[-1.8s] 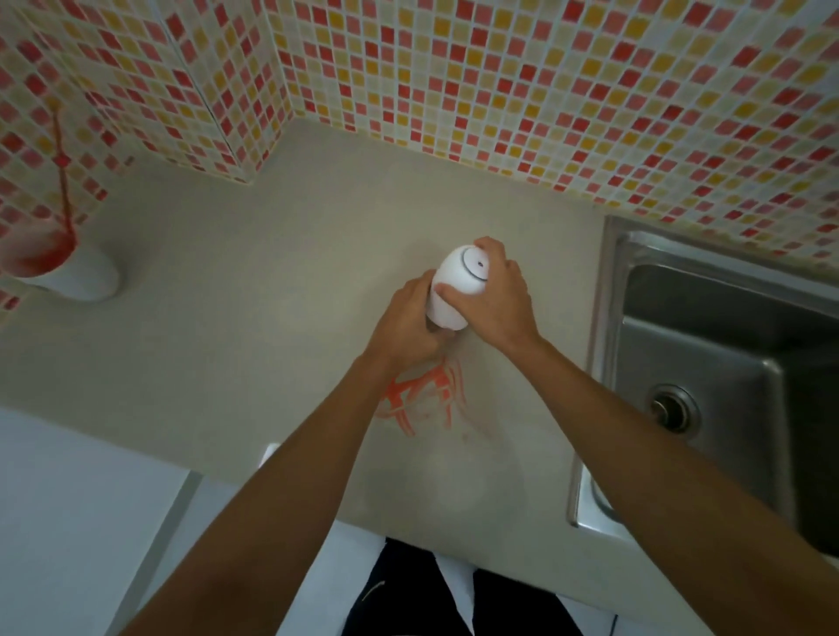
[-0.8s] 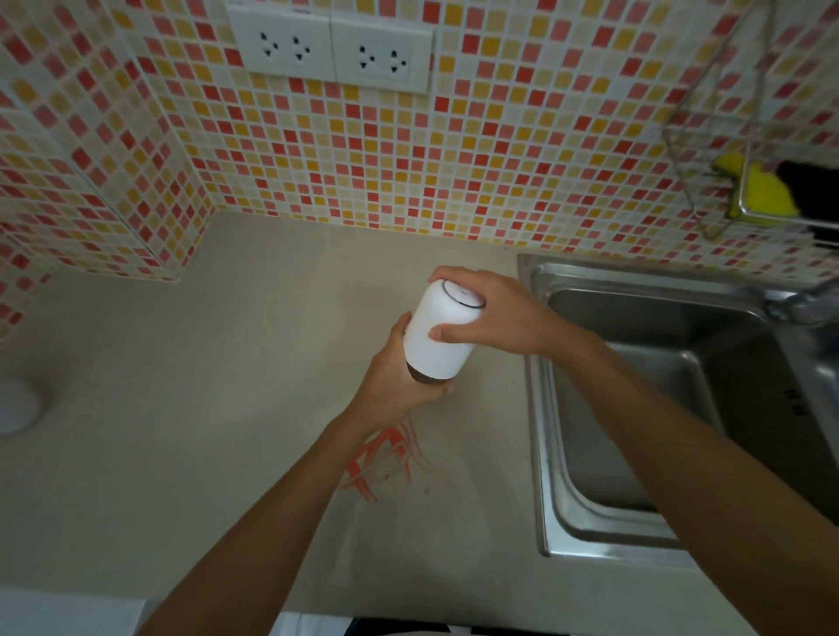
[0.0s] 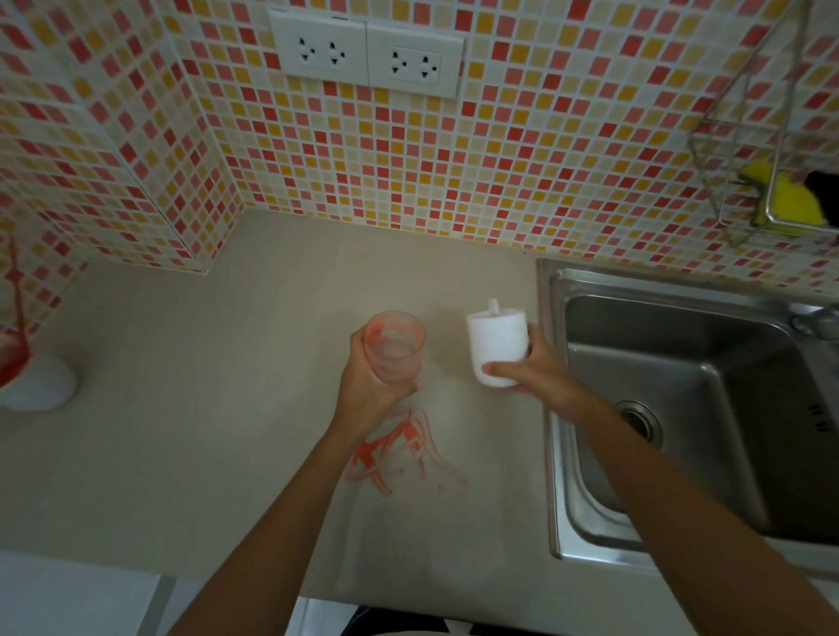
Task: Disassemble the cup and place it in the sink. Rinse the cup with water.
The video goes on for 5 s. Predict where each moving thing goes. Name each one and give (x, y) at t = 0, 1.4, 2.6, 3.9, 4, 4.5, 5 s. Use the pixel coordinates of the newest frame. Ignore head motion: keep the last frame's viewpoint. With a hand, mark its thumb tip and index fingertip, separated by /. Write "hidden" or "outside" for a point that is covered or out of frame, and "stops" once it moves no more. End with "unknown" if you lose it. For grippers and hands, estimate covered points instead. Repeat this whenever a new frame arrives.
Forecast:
white cup housing: (498, 346) (472, 362) stops
clear plastic cup: (395, 348) (609, 471) (664, 426) outside outside outside outside
chrome faucet handle: (805, 323) (805, 323) (805, 323) (817, 327) (815, 327) (820, 324) (835, 328)
left hand: (425, 384)/(383, 331) (641, 516)/(599, 453) (629, 451)/(658, 408) outside outside outside outside
right hand: (483, 371)/(506, 328) (703, 528)/(694, 506) (763, 527)/(747, 499) (827, 354)/(814, 333) (831, 352)/(816, 338) (827, 353)/(816, 339) outside

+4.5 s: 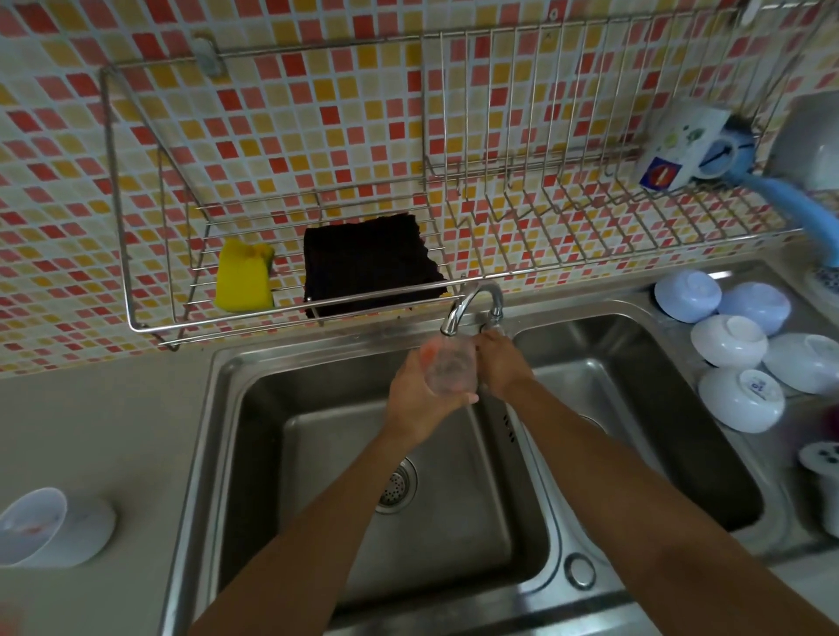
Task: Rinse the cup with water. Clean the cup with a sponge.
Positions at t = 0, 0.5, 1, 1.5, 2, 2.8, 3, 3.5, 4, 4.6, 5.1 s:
clear plastic cup: (450, 366) (451, 373) (434, 383) (403, 410) (357, 454) (334, 539) (333, 525) (269, 461) (241, 438) (305, 419) (342, 408)
yellow sponge: (244, 275) (244, 275) (244, 275) (244, 275) (244, 275) (244, 275) (244, 275) (244, 275) (222, 254) (316, 425) (347, 427)
left hand: (478, 399)/(448, 350) (473, 407)/(458, 354) (458, 416)/(437, 363) (433, 449)/(398, 393) (385, 493)/(342, 437) (347, 575)/(316, 510) (343, 565)/(319, 494) (292, 487)/(256, 443) (264, 483)/(226, 407) (306, 455)/(287, 390) (343, 435)/(331, 376)
right hand: (481, 365)/(470, 353) (510, 337)/(505, 330) (513, 334)/(513, 330) (509, 373)/(507, 376) (468, 422)/(467, 415) (432, 565)/(433, 545) (428, 563)/(431, 547) (229, 288)/(224, 272) (222, 266)/(223, 247) (328, 438)/(306, 432) (365, 431)/(341, 425)

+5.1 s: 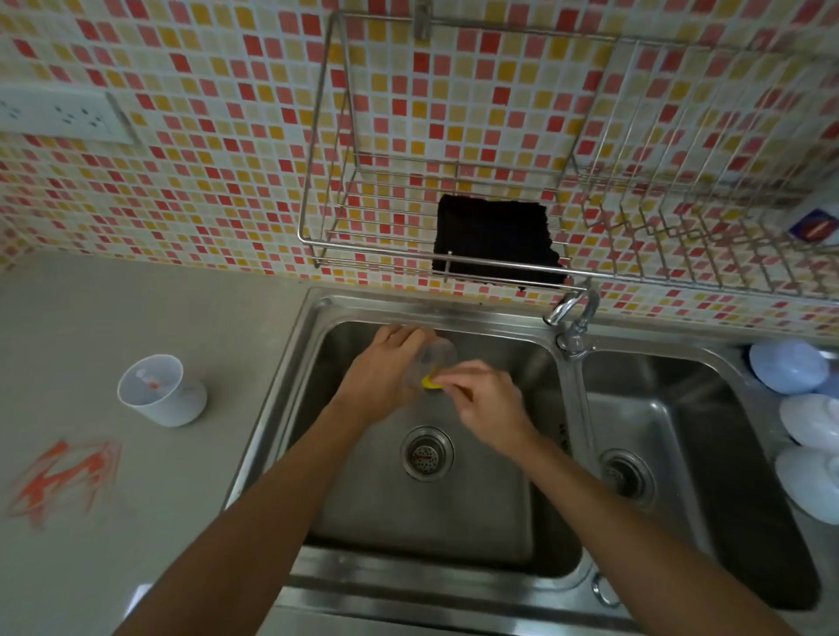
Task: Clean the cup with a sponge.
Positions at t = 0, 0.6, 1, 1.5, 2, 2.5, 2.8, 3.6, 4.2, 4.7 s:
clear plastic cup: (431, 363) (423, 361) (420, 354) (412, 377) (414, 380) (415, 361) (414, 366) (416, 369) (415, 359) (409, 344)
yellow sponge: (431, 382) (433, 378) (422, 375) (423, 388) (427, 387) (422, 377) (426, 376) (433, 370) (432, 367) (410, 368)
left hand: (426, 387)/(429, 333) (419, 399)/(423, 331) (424, 387)/(408, 332) (414, 413)/(417, 350) (413, 415)/(425, 355) (430, 393)/(401, 337) (411, 400)/(415, 338) (410, 406)/(425, 341) (426, 405)/(399, 334) (407, 375)/(406, 311)
right hand: (449, 389)/(431, 377) (442, 387)/(438, 379) (438, 379)/(425, 368) (443, 407)/(419, 398) (443, 407)/(430, 401) (434, 394)/(421, 386) (446, 399)/(418, 387) (461, 400)/(433, 387) (448, 387)/(428, 381) (424, 377)/(406, 363)

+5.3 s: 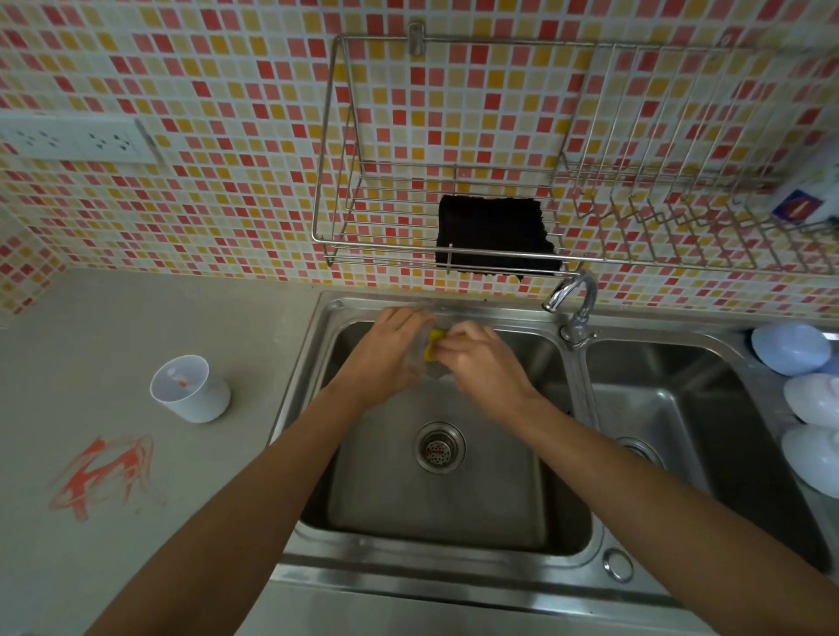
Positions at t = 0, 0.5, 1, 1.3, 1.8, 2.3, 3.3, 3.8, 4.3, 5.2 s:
clear plastic cup: (427, 346) (424, 351) (421, 338) (417, 344) (421, 354) (422, 351) (422, 353) (421, 355) (412, 362) (378, 368)
yellow sponge: (434, 344) (436, 340) (435, 348) (423, 358) (433, 344) (434, 357) (430, 355) (432, 352) (426, 372) (390, 361)
left hand: (420, 368)/(432, 312) (424, 377)/(438, 323) (426, 376)/(421, 305) (428, 374)/(405, 320) (423, 385)/(424, 325) (423, 388)/(427, 323) (424, 382)/(423, 322) (423, 388)/(424, 326) (418, 398)/(416, 333) (384, 405)/(383, 339)
right hand: (451, 368)/(433, 361) (453, 378)/(432, 367) (446, 367)/(431, 364) (435, 370)/(417, 361) (452, 369)/(432, 356) (455, 384)/(431, 369) (446, 373)/(424, 360) (452, 376)/(428, 362) (448, 397)/(425, 383) (415, 384)/(388, 372)

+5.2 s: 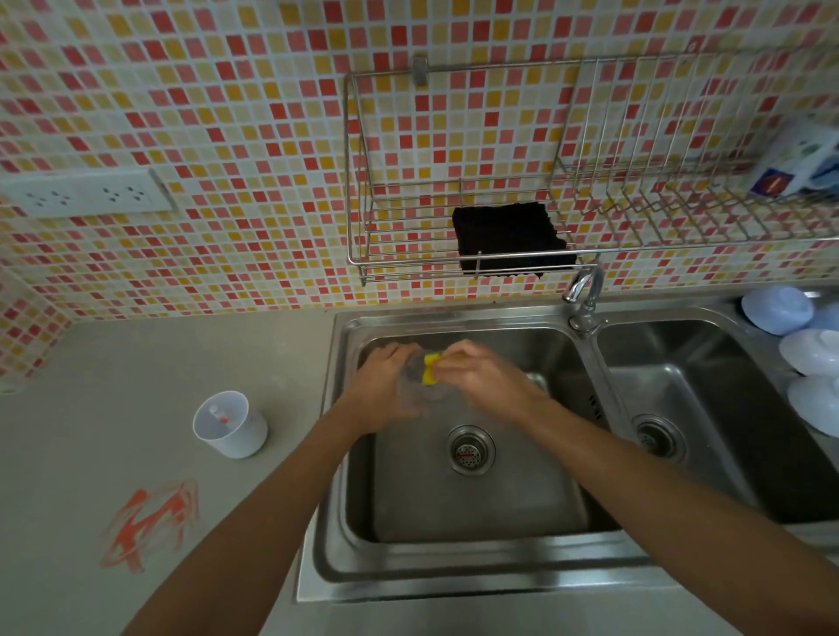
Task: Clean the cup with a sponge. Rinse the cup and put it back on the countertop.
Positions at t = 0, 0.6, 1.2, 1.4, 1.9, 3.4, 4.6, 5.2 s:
clear plastic cup: (419, 376) (419, 380) (407, 385) (392, 384) (397, 361) (554, 339) (536, 356) (544, 358)
yellow sponge: (431, 368) (428, 371) (413, 398) (432, 410) (430, 223) (428, 234) stops
left hand: (432, 411)/(418, 349) (428, 417)/(424, 352) (407, 417)/(405, 360) (392, 422)/(385, 358) (409, 393)/(392, 327) (566, 366)/(549, 319) (557, 368)/(529, 334) (569, 378)/(540, 339)
right hand: (458, 387)/(431, 378) (456, 399)/(429, 384) (420, 407)/(405, 401) (428, 395)/(421, 387) (434, 192)/(433, 189) (574, 349)/(561, 331) (578, 345)/(563, 332) (596, 318)/(594, 318)

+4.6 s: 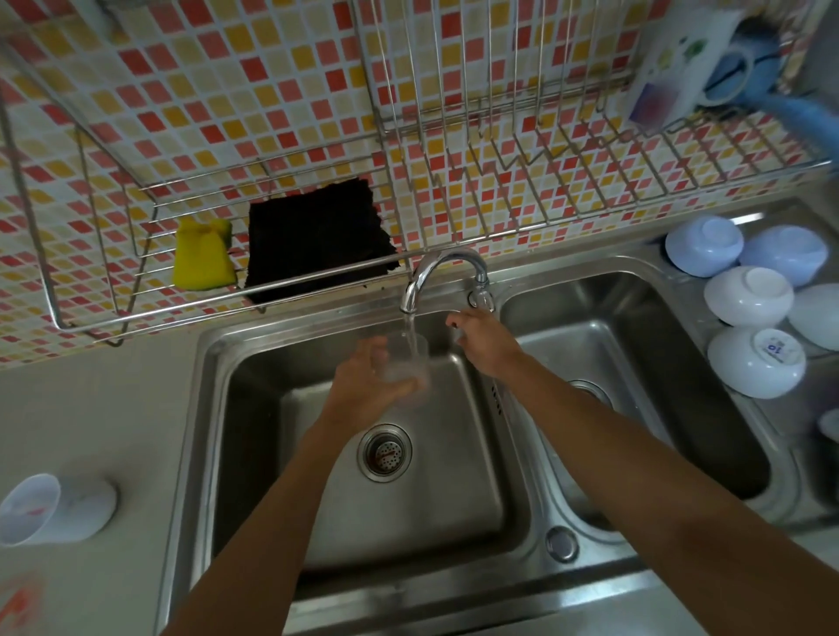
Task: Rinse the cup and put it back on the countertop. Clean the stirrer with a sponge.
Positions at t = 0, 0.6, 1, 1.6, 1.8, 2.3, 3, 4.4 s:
clear plastic cup: (405, 366) (412, 369) (401, 378) (404, 425) (401, 432) (372, 434) (282, 498) (59, 594)
chrome faucet handle: (473, 312) (481, 299) (487, 301) (484, 301) (484, 301) (484, 301) (484, 301) hidden
left hand: (422, 384)/(393, 342) (434, 396)/(404, 347) (426, 394)/(395, 353) (416, 450)/(398, 398) (412, 453)/(396, 404) (379, 438)/(393, 405) (308, 529)/(270, 476) outside/(20, 498)
right hand: (469, 334)/(452, 320) (481, 302)/(480, 302) (499, 303)/(492, 297) (503, 444)/(486, 405) (504, 442)/(486, 408) (504, 450)/(488, 410) (443, 467)/(439, 445) (8, 553)/(28, 464)

